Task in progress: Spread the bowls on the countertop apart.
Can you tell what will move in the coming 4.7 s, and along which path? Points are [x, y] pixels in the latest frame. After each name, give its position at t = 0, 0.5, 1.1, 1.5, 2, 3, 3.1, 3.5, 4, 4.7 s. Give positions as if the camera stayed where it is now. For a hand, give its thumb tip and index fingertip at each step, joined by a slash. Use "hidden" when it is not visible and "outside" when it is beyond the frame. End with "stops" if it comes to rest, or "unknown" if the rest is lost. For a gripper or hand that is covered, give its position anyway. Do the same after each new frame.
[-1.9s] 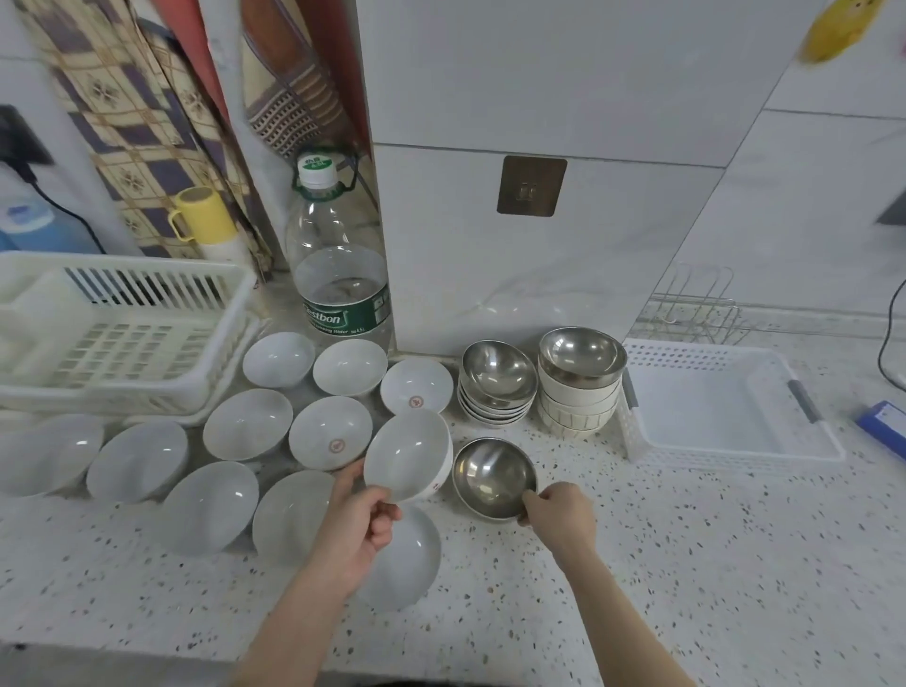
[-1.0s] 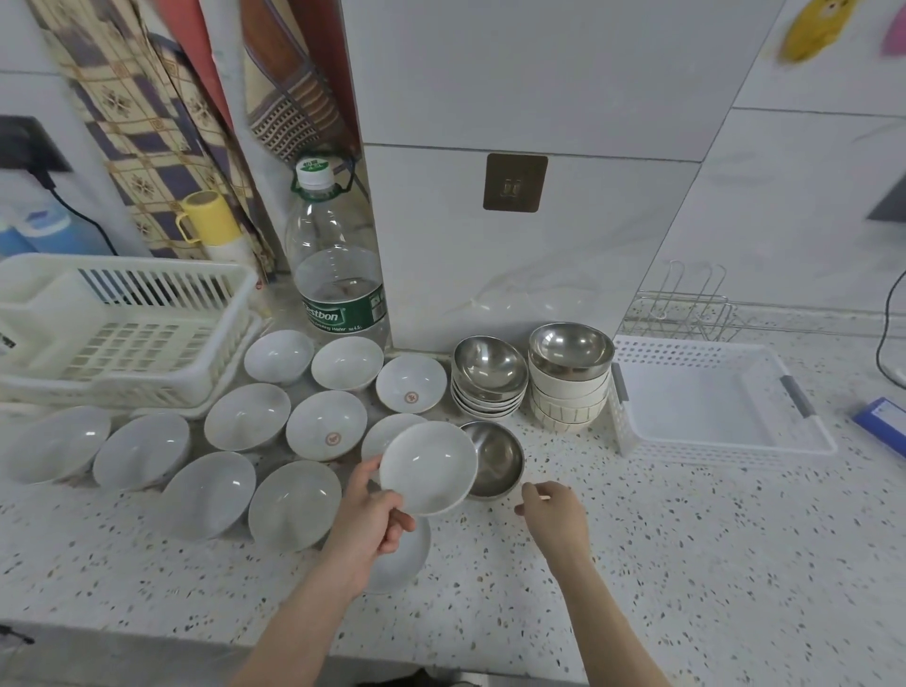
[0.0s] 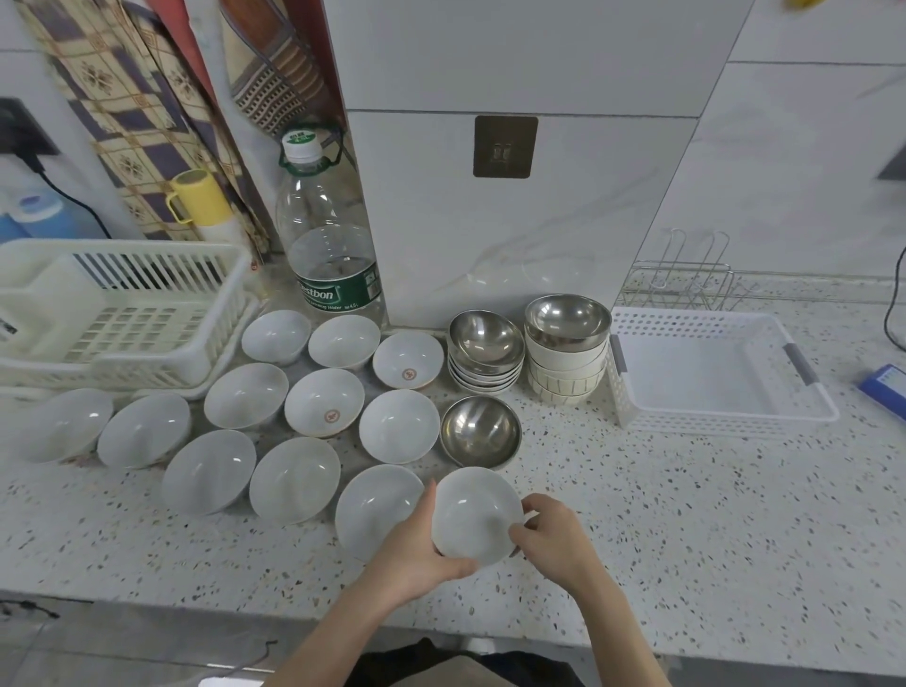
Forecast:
steel bowl: [486, 341] [486, 341] [486, 341] [486, 341] [486, 341] [423, 327] [407, 337] [383, 388] [355, 396] [338, 417]
pale greenish-white bowl: hidden hidden hidden hidden hidden [487, 346] [487, 346] [485, 348] [485, 345] [488, 400]
left hand: [482, 566]/[453, 474] [482, 569]/[445, 471] [480, 566]/[439, 465] [463, 532]/[434, 458] [441, 376]/[430, 370] [411, 351]/[414, 343] [394, 360]/[398, 355] [371, 415]/[376, 408] [344, 425]/[344, 409] [319, 446]/[316, 414]
right hand: [518, 531]/[511, 520] [521, 533]/[511, 519] [520, 530]/[514, 519] [517, 506]/[520, 525] [529, 436]/[531, 450] [515, 375]/[507, 392] [511, 367]/[500, 385] [503, 371]/[506, 372] [501, 361]/[510, 354] [495, 434]/[518, 418]

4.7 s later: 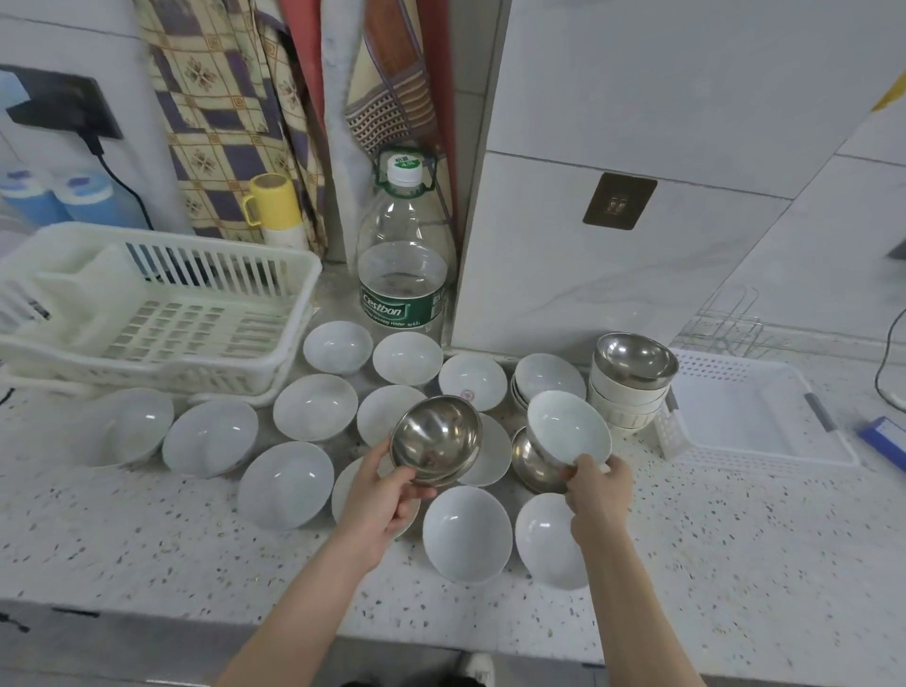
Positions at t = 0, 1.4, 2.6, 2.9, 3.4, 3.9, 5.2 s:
steel bowl: [437, 439] [629, 476] stops
pale greenish-white bowl: [569, 431] [716, 502] [694, 532] [658, 552] [638, 556] stops
left hand: [419, 467]/[409, 434] [626, 481]/[608, 446] [611, 495]/[596, 463] [586, 503]/[587, 483] [571, 514]/[573, 491] [569, 522]/[573, 500] [529, 394]/[518, 372]
right hand: [581, 465]/[595, 450] [749, 546]/[742, 521] [738, 569]/[732, 534] [707, 582]/[692, 542] [686, 585]/[672, 544] [679, 584]/[672, 545] [618, 449]/[609, 455]

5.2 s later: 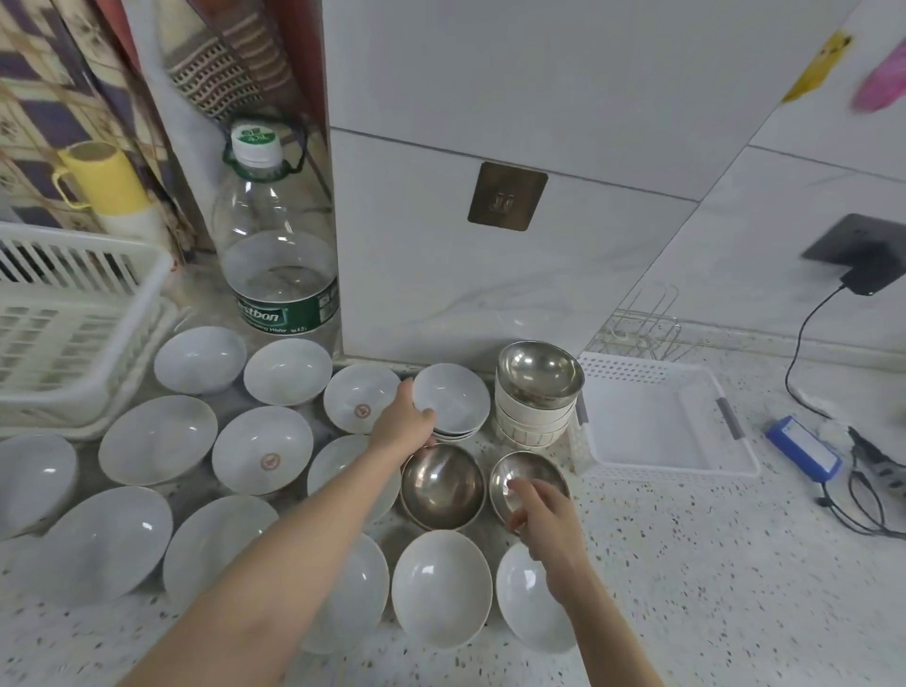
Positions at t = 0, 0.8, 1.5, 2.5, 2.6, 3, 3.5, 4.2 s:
bluish-white ceramic bowl: [452, 397] [427, 385] [364, 395] [397, 457] [431, 466] [533, 497] [553, 515] [545, 517]
off-white ceramic bowl: hidden [461, 411] [452, 402] [510, 451] [557, 467] [637, 523] [606, 513] [597, 506]
left hand: [427, 411]/[419, 383] [401, 411]/[395, 373] [341, 422]/[341, 387] [385, 492]/[369, 450] [420, 501]/[405, 463] [527, 535]/[510, 491] [543, 551]/[532, 509] [538, 554]/[528, 513]
right hand: [513, 478]/[503, 486] [495, 460]/[484, 465] [467, 434]/[465, 439] [550, 477]/[541, 471] [598, 494]/[592, 484] [681, 554]/[674, 537] [652, 539]/[641, 521] [642, 534]/[634, 515]

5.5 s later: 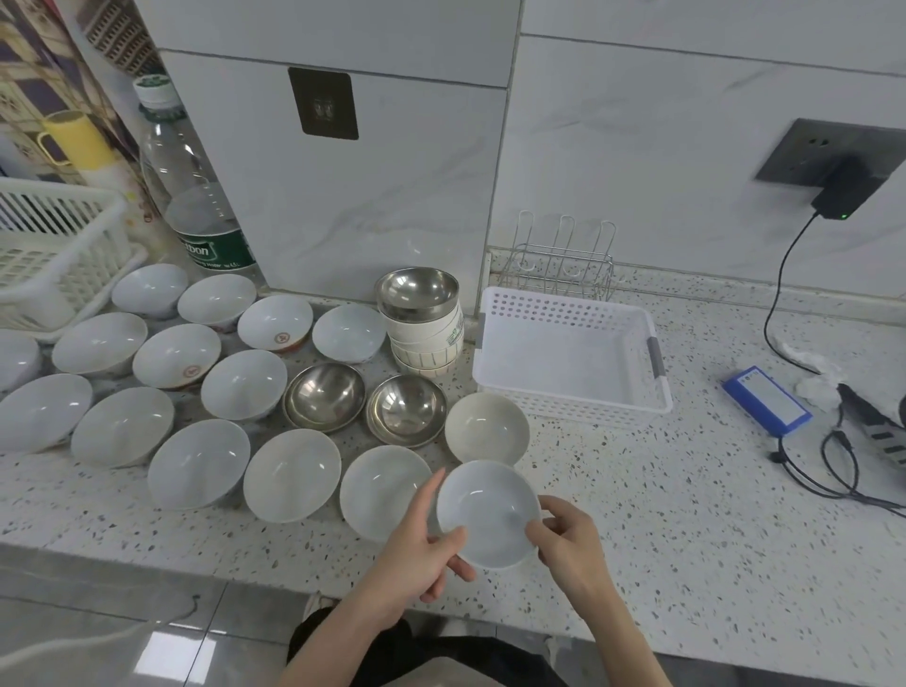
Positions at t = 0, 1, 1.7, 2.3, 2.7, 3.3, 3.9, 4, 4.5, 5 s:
steel bowl: [418, 293] [418, 293] [418, 293] [422, 297] [420, 297] [315, 292] [297, 322] [302, 325] [380, 360] [553, 437]
deep cream bowl: [422, 326] [422, 326] [422, 326] [422, 326] [422, 326] [419, 308] [423, 300] [429, 286] [552, 366] [686, 453]
left hand: [463, 525]/[450, 467] [487, 570]/[464, 477] [438, 485]/[418, 440] [394, 288]/[374, 285] [389, 289]/[393, 284] [291, 306]/[299, 309] [264, 332]/[272, 323] [267, 336]/[275, 323] [353, 376]/[356, 363] [524, 445]/[527, 416]
right hand: [528, 528]/[514, 506] [517, 544]/[502, 527] [530, 442]/[525, 450] [466, 392]/[457, 400] [467, 412]/[453, 416] [423, 303]/[456, 310] [430, 320]/[449, 292] [433, 312]/[453, 278] [547, 410]/[583, 371] [697, 503]/[729, 452]

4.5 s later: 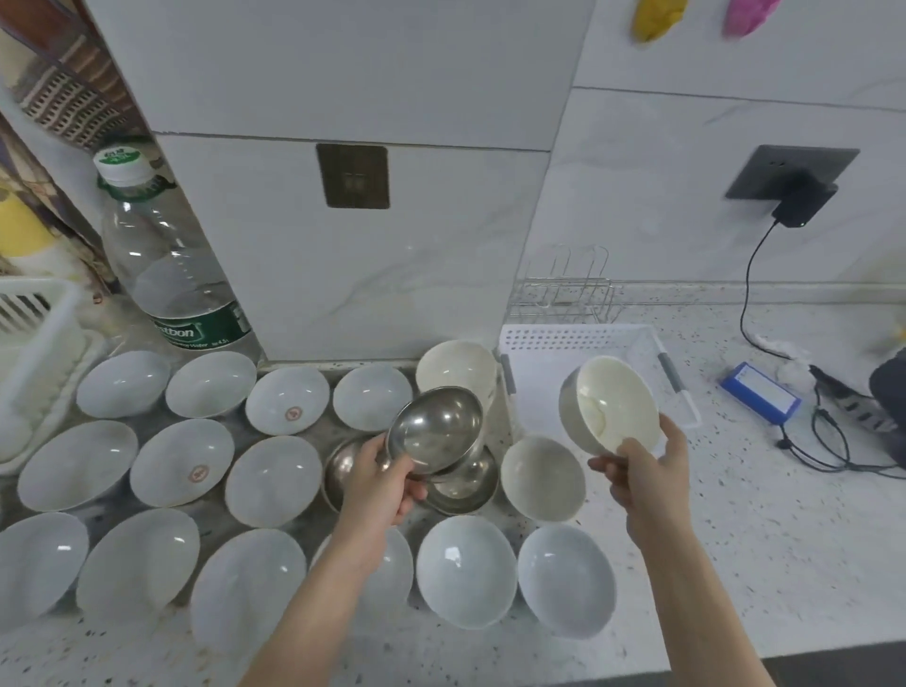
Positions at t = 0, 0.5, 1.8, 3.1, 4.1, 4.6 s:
steel bowl: [436, 431] [621, 474] stops
deep cream bowl: [610, 408] [749, 468] [729, 530] [673, 572] stops
left hand: [417, 456]/[414, 440] [596, 490]/[591, 459] [622, 496]/[582, 452] [568, 515]/[559, 497] [514, 497]/[509, 478] [443, 417]/[437, 418]
right hand: [624, 457]/[645, 410] [769, 517]/[781, 462] [765, 571]/[748, 506] [708, 593]/[679, 529] [672, 491]/[659, 470] [633, 418]/[638, 411]

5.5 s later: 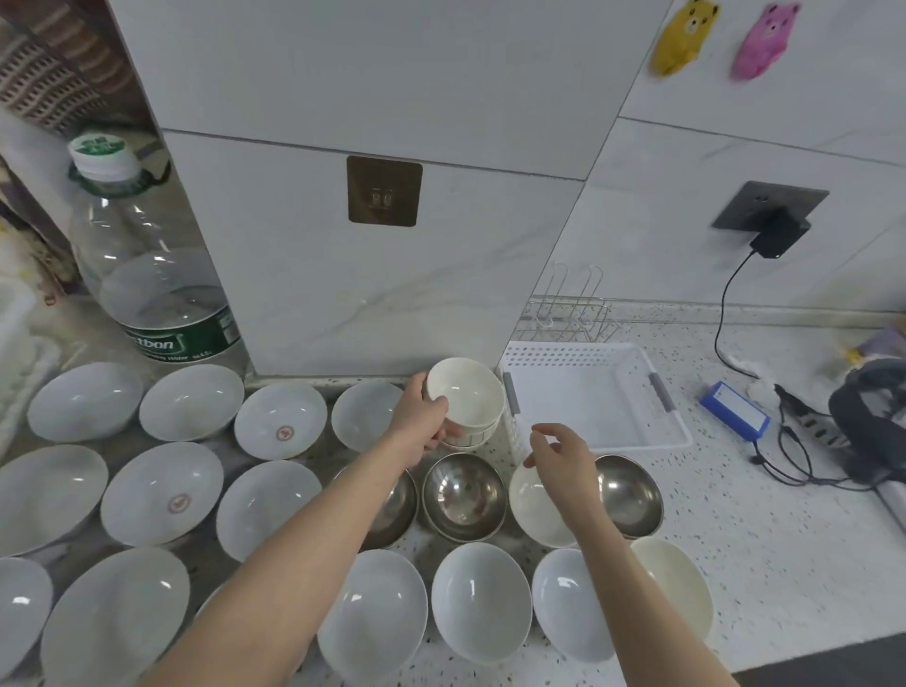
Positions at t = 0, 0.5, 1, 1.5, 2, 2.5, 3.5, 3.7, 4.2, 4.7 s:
white bowl with green print: [464, 395] [419, 396] [368, 413] [415, 425] [580, 449] [635, 474] [647, 495] [646, 494] [663, 501] [740, 534]
small pale yellow bowl: hidden [475, 408] [462, 408] [531, 403] [745, 462] [795, 515] [802, 515] [805, 515] [836, 517] [836, 517]
left hand: [434, 410]/[435, 377] [401, 432]/[400, 406] [353, 450]/[352, 425] [406, 464]/[401, 443] [566, 488]/[560, 473] [623, 513]/[608, 481] [634, 534]/[615, 496] [637, 534]/[612, 495] [649, 540]/[629, 500] [711, 568]/[691, 508]
right hand: [537, 434]/[529, 425] [496, 420]/[497, 424] [488, 433]/[486, 432] [550, 438]/[538, 427] [720, 494]/[706, 482] [758, 536]/[742, 521] [723, 521]/[712, 502] [721, 520]/[707, 501] [738, 506]/[729, 496] [781, 530]/[761, 532]

